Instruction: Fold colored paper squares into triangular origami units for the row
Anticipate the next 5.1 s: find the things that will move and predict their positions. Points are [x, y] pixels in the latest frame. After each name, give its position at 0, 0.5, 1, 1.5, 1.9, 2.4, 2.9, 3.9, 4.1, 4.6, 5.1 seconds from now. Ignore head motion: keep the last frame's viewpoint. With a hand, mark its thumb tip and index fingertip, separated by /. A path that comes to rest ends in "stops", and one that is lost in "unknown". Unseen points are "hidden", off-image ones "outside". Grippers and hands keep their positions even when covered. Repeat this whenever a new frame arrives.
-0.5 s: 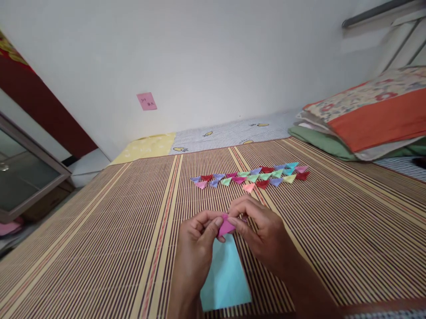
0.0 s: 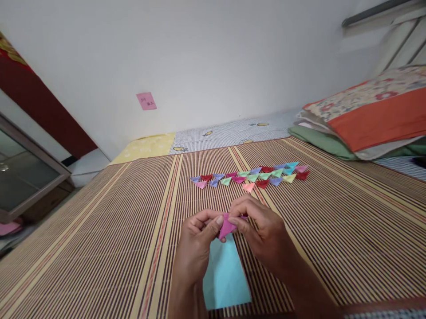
magenta folded paper: [227, 226] [226, 226] [225, 217] [225, 219] [230, 220] [231, 213] [235, 211] [224, 210] [223, 213] [226, 214] [233, 210]
left hand: [226, 215]/[230, 217] [227, 215]/[231, 225] [218, 211]/[219, 216] [222, 213]/[223, 221] [224, 209]/[219, 206] [238, 213]/[233, 224] [231, 212]/[236, 219] [219, 210]/[221, 215] [219, 209]/[219, 219] [227, 209]/[229, 216] [233, 209]/[234, 210]
right hand: [233, 214]/[234, 225] [232, 216]/[235, 225] [229, 217]/[231, 224] [232, 214]/[232, 225] [227, 212]/[230, 221] [233, 204]/[234, 216] [236, 202]/[238, 213] [234, 210]/[237, 221] [228, 219]/[226, 211] [233, 211]/[228, 206] [242, 210]/[231, 200]

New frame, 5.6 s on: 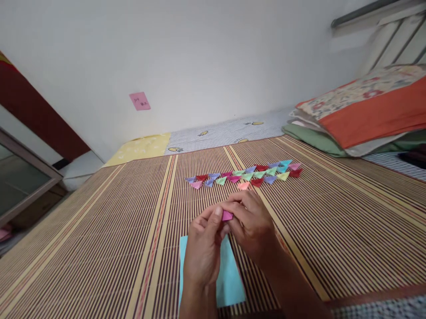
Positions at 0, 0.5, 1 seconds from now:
left hand: [227, 208]/[230, 207] [227, 208]/[221, 199] [225, 208]/[229, 214]
right hand: [231, 210]/[217, 207] [229, 206]/[224, 209] [228, 208]/[222, 215]

